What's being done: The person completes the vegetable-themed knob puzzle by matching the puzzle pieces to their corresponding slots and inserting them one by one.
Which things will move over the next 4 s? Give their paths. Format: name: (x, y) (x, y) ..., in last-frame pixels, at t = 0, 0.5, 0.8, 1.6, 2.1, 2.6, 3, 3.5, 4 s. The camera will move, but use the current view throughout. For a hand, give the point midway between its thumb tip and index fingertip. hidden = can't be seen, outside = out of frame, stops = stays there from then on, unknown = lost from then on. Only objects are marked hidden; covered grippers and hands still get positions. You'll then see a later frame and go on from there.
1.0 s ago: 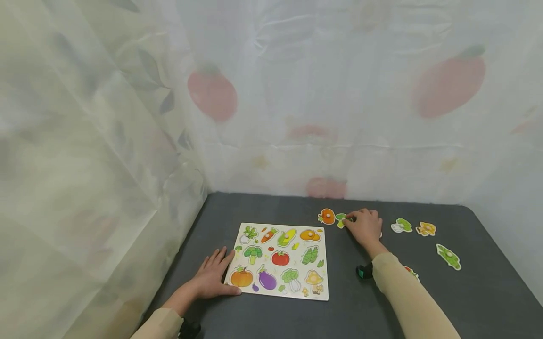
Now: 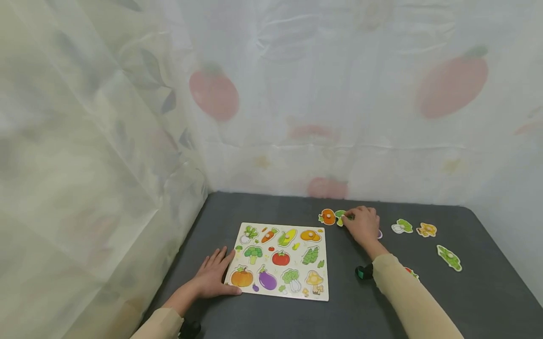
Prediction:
green broccoli puzzle piece: (343, 218) (298, 228) (274, 242) (254, 253) stops
right hand: (339, 218) (293, 230) (269, 245) (249, 255) (248, 254) (247, 255) (247, 255) (246, 254) (253, 246)

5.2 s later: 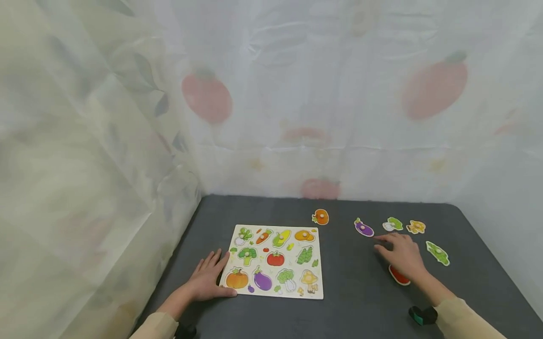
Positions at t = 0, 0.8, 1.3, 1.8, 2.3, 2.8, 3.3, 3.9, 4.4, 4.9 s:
red tomato puzzle piece: (399, 274) (400, 273) (400, 273) (399, 273) (382, 260) (321, 249) (286, 256) (277, 259) stops
right hand: (370, 245) (398, 276) (398, 277) (398, 276) (379, 263) (318, 251) (281, 256) (271, 259) stops

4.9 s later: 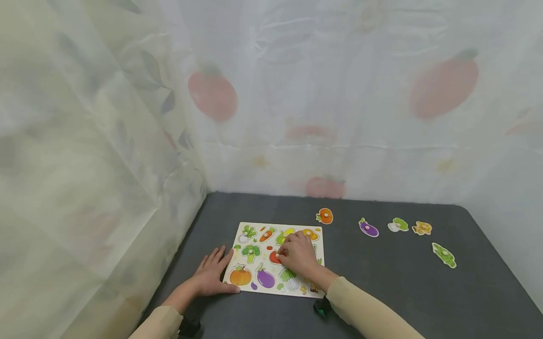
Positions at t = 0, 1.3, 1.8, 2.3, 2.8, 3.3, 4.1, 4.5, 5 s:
green pea pod puzzle piece: (444, 255) (444, 255) (444, 255) (444, 255) (442, 253) (439, 253) (375, 239) (340, 241) (316, 250)
right hand: (272, 258) (377, 233) (440, 250) (442, 254) (441, 253) (438, 253) (373, 242) (338, 243) (312, 251)

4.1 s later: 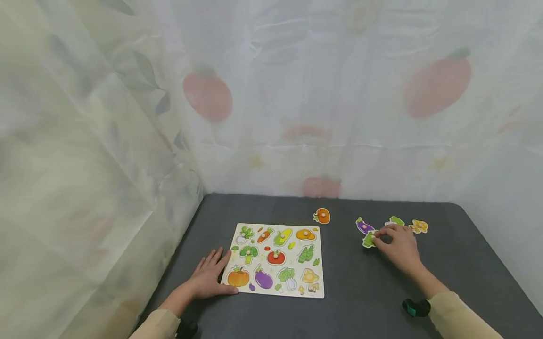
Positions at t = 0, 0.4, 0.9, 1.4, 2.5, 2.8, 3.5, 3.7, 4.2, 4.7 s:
green pea pod puzzle piece: (372, 238) (338, 241) (314, 250) (307, 253) stops
right hand: (370, 241) (335, 242) (310, 251) (303, 255) (301, 256) (302, 256) (323, 219) (323, 214) stops

